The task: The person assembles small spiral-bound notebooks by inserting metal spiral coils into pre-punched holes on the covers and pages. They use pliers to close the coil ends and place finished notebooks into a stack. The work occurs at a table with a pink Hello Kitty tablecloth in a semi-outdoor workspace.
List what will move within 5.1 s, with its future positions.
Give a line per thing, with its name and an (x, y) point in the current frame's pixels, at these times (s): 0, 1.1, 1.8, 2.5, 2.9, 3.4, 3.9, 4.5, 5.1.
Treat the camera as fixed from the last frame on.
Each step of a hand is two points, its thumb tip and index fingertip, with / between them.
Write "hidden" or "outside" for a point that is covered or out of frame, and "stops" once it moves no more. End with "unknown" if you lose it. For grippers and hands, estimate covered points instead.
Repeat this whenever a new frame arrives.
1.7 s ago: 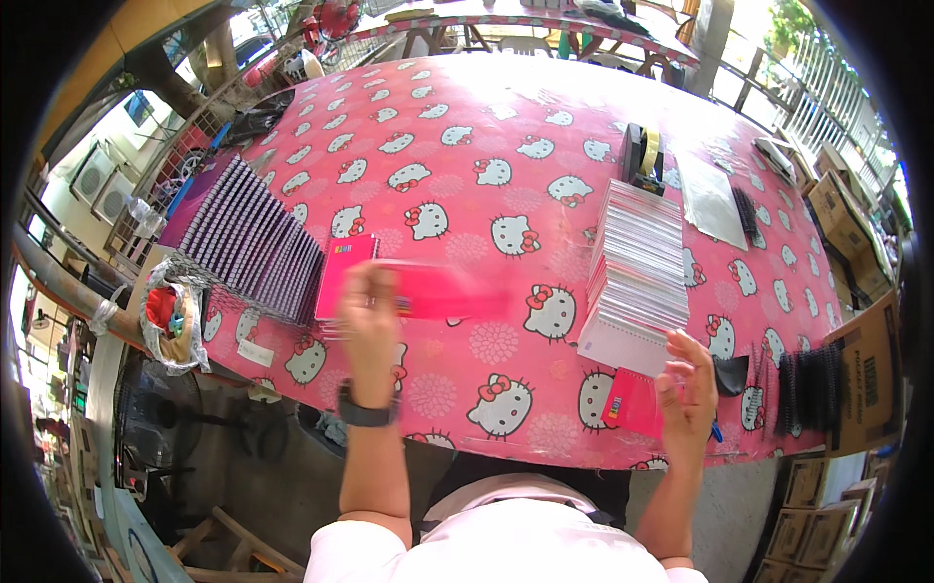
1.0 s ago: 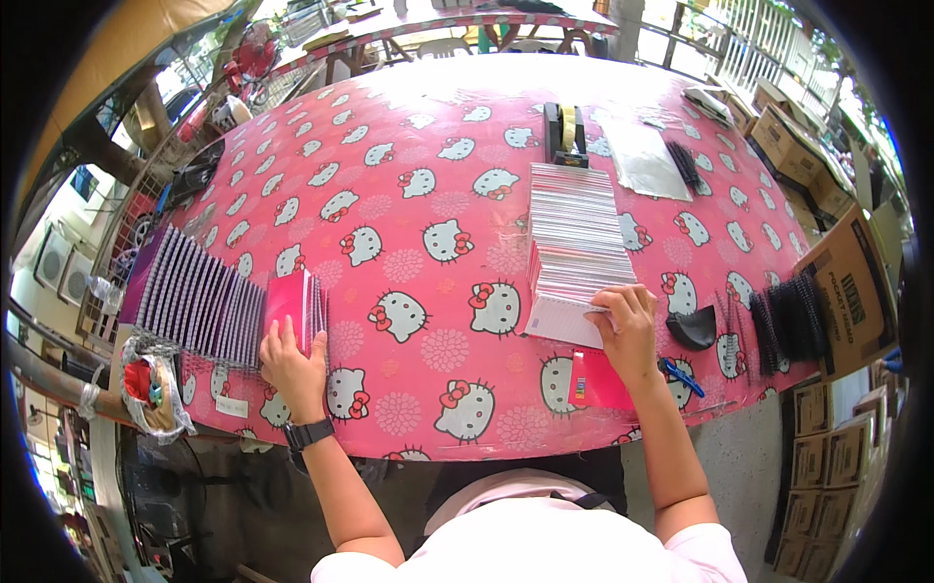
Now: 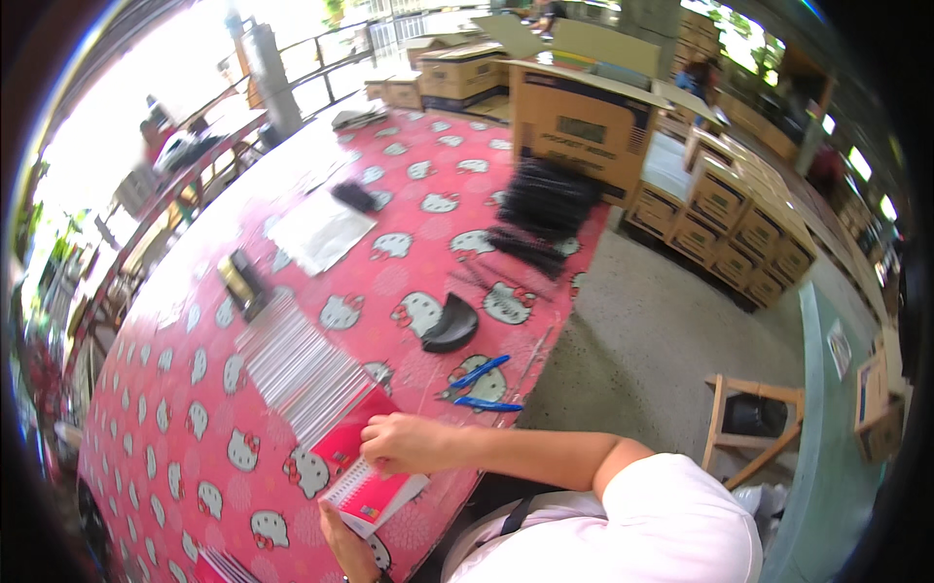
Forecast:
black spiral coil: hidden hidden hidden (472, 288) (429, 433) (431, 444) (433, 447) (438, 465) (457, 457)
left hand: (333, 498)/(338, 487) (348, 512)/(329, 501) (381, 504)/(376, 483) (387, 487)/(379, 475) (392, 485)/(384, 473) (398, 484)/(384, 477) (406, 482)/(390, 477) (426, 484)/(413, 478) (432, 488)/(414, 482)
right hand: (388, 478)/(380, 465) (369, 483)/(370, 475) (379, 474)/(373, 469) (488, 276)/(477, 249) (429, 448)/(407, 438) (428, 451)/(414, 446) (430, 460)/(415, 455) (424, 461)/(394, 434) (444, 360)/(444, 318)

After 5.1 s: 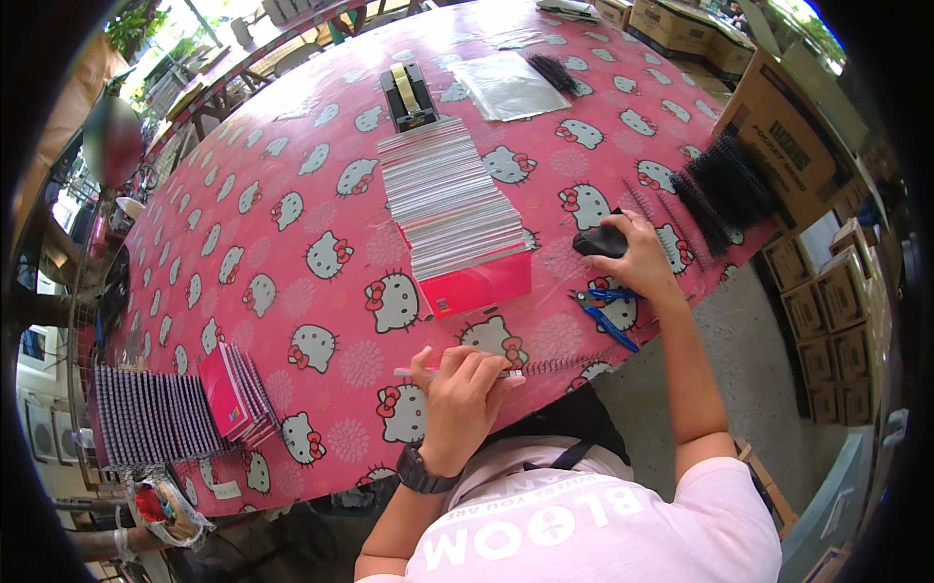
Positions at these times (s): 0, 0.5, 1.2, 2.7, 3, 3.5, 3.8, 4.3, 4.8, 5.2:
pink spiral notebook: (460, 377) (458, 384) (446, 390) (461, 385) (470, 379) (507, 382) (493, 397) (486, 390) (486, 380) (420, 373)
black spiral coil: (562, 363) (551, 386) (551, 389) (491, 388) (497, 376) (482, 358) hidden hidden hidden hidden
black rubber pad: (601, 239) (541, 364) (506, 387) (461, 348) (474, 352) (593, 233) stops
left hand: (519, 381)/(505, 367) (489, 391)/(478, 382) (493, 396)/(448, 335) (418, 379)/(413, 356) (416, 378)/(415, 356) (413, 364)/(414, 349) (413, 357)/(413, 346) (415, 366)/(416, 355) (423, 361)/(411, 346) (411, 378)/(404, 354)
right hand: (586, 263)/(603, 224) (545, 381)/(520, 359) (529, 400)/(491, 372) (458, 365)/(453, 349) (472, 372)/(462, 338) (488, 338)/(481, 298) (444, 371)/(435, 350) (434, 380)/(443, 359) (437, 377)/(435, 352) (439, 377)/(449, 344)

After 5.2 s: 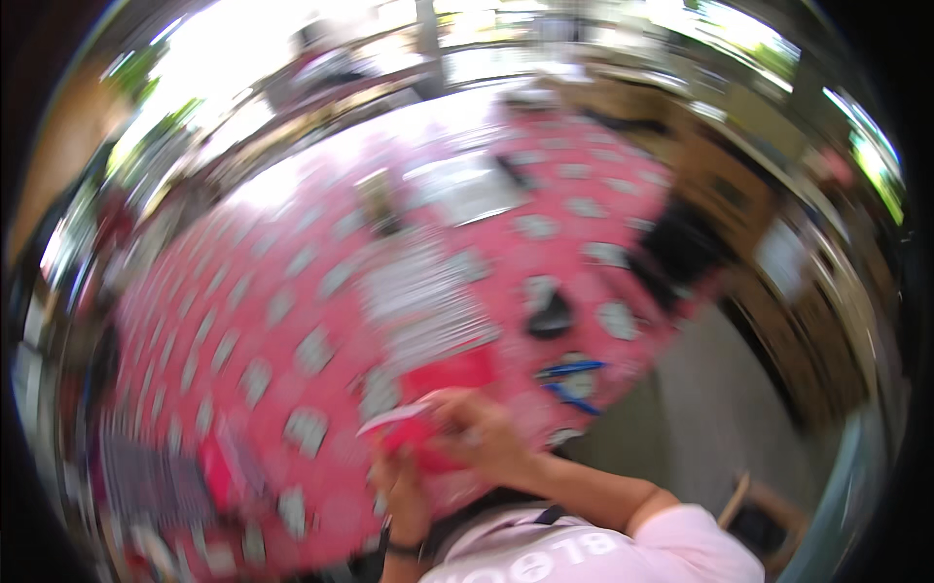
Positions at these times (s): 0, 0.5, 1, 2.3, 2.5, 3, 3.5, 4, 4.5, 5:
pink spiral notebook: (414, 434) (239, 433) (223, 446) hidden hidden hidden (217, 445) stops
pink spiral notebook: (447, 373) (447, 373) (447, 373) (451, 422) (450, 425) (446, 432) (468, 435) (436, 409) stops
black spiral coil: hidden hidden hidden hidden hidden hidden (642, 297) (617, 266) (499, 384) (516, 386)
left hand: (402, 445)/(396, 424) (203, 431)/(190, 421) (262, 403)/(250, 392) (439, 424)/(417, 407) (446, 433)/(422, 417) (461, 437)/(445, 418) (468, 448)/(489, 422) (451, 409)/(458, 396) (459, 413)/(462, 399) (460, 417)/(465, 404)
right hand: (428, 443)/(437, 414) (468, 480)/(447, 456) (475, 449)/(464, 435) (475, 398)/(468, 397) (472, 405)/(468, 398) (466, 413)/(468, 400) (610, 285)/(613, 282) (605, 276)/(600, 254) (516, 391)/(496, 379) (521, 394)/(512, 384)

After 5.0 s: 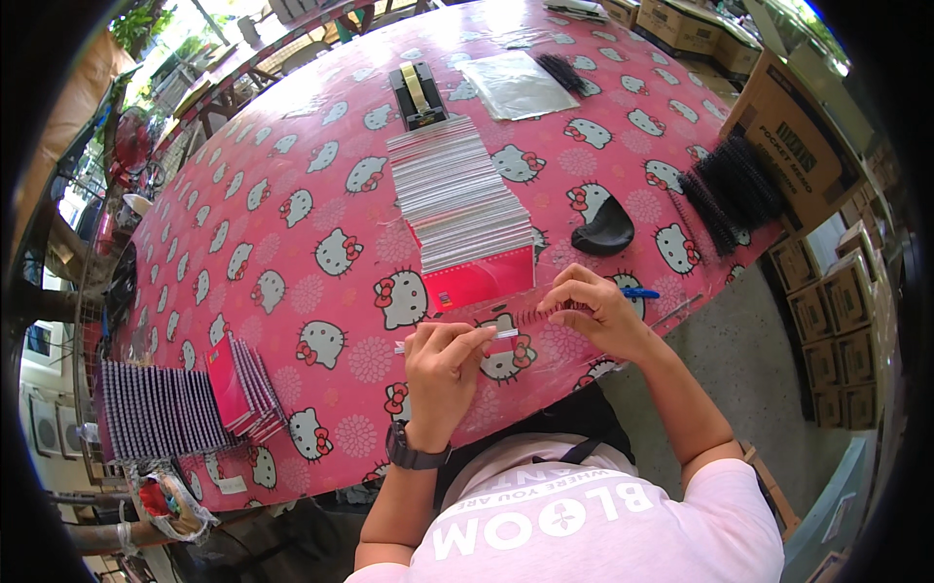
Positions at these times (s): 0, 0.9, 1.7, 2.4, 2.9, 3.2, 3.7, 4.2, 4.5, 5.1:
black rubber pad: (603, 227) (603, 227) (602, 235) (561, 298) (519, 339) (517, 331) (490, 327) (484, 321) (464, 340) (466, 332)
pink spiral notebook: (460, 343) (460, 346) (462, 350) (453, 354) (457, 365) (460, 367) (456, 357) (467, 346) stops
black spiral coil: (549, 312) (543, 331) (570, 354) (550, 369) (534, 378) (537, 371) (512, 369) (492, 349) (483, 348) (476, 348)
left hand: (484, 343)/(490, 329) (490, 349)/(486, 334) (511, 358)/(507, 340) (502, 368)/(489, 343) (480, 377)/(472, 368) (480, 371)/(453, 322) (432, 364)/(382, 318) (420, 349)/(410, 324) (418, 349)/(412, 326) (421, 349)/(416, 329)
right hand: (553, 322)/(544, 309) (540, 345)/(528, 330) (592, 270)/(606, 221) (578, 320)/(547, 294) (523, 363)/(508, 335) (512, 355)/(502, 328) (493, 349)/(485, 322) (489, 338)/(476, 322) (475, 339)/(461, 325) (472, 337)/(462, 316)

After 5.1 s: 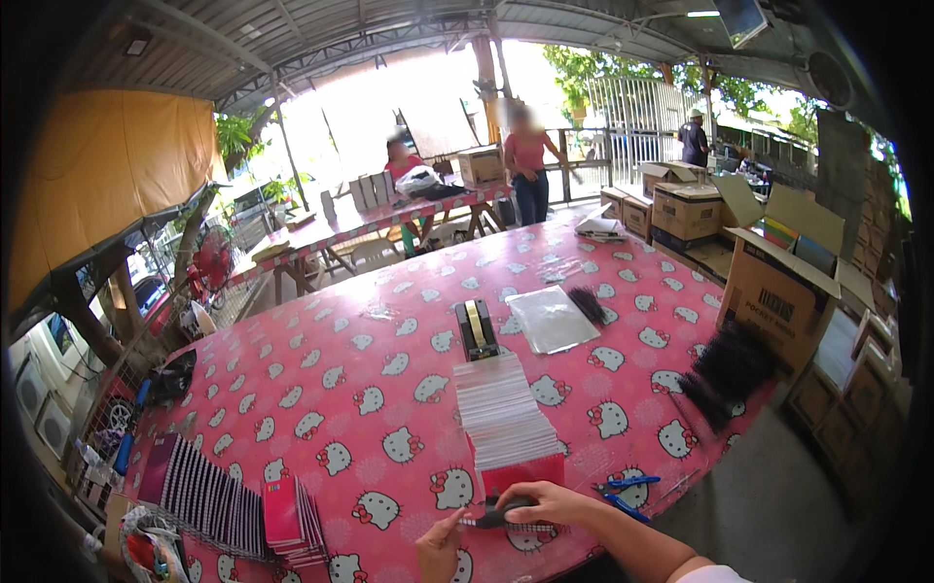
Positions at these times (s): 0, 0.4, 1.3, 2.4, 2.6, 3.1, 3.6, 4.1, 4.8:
black rubber pad: (502, 512) (629, 436) stops
pink spiral notebook: (499, 526) (491, 525) (495, 532) (343, 529) (269, 489) (311, 512) (292, 511) (292, 513) (315, 522)
black spiral coil: (508, 526) (494, 516) (502, 528) (353, 515) (345, 513) (327, 509) (311, 504) hidden hidden
stack of pink spiral notebooks: (293, 522) (293, 522) (293, 522) (293, 522) (293, 522) (293, 522) (293, 522) (296, 526) (328, 534)
left hand: (462, 525)/(461, 510) (450, 522)/(449, 509) (480, 532)/(479, 523) (316, 496)/(321, 496) (227, 466)/(226, 465) (317, 522)/(297, 513) (290, 561)/(285, 561) (313, 548)/(285, 555) (271, 534)/(304, 539)
right hand: (507, 515)/(499, 503) (622, 451)/(641, 422) (482, 539)/(489, 520) (545, 510)/(540, 488) (537, 526)/(529, 510) (527, 534)/(518, 523) (333, 519)/(342, 510) (304, 515)/(318, 499) (331, 528)/(336, 516)

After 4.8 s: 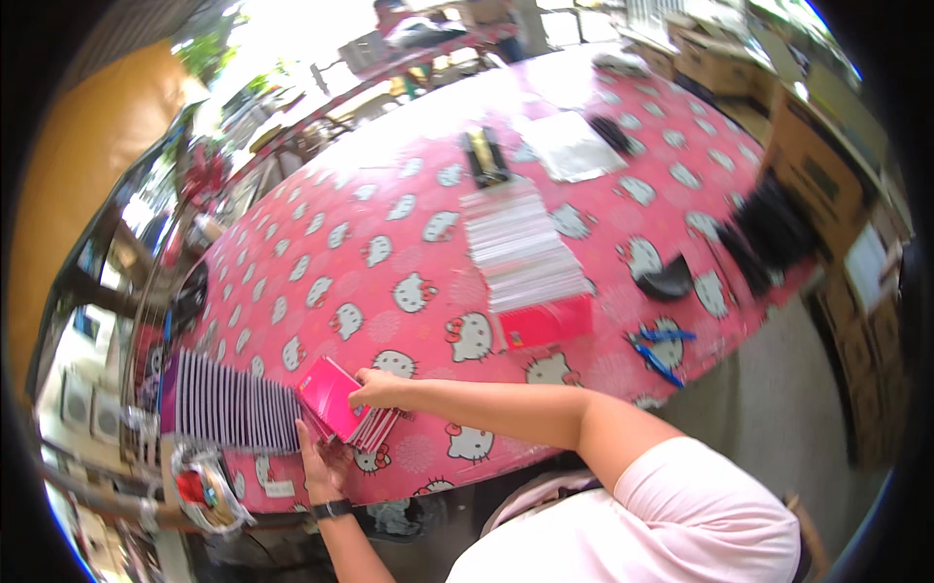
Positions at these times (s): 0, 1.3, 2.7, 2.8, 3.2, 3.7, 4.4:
pink spiral notebook: (336, 396) hidden hidden hidden (427, 415) (330, 402) (311, 397)
stack of pink spiral notebooks: (349, 407) (668, 335) (695, 364) (684, 371) (427, 415) (335, 407) (317, 402)
left hand: (295, 420)/(330, 417) (622, 381)/(627, 324) (653, 417)/(664, 336) (646, 425)/(653, 324) (444, 456)/(400, 411) (330, 422)/(320, 429) (341, 433)/(330, 434)
right hand: (351, 399)/(358, 385) (639, 390)/(706, 310) (668, 404)/(726, 350) (675, 400)/(713, 341) (448, 387)/(460, 343) (337, 377)/(362, 345) (326, 371)/(338, 348)

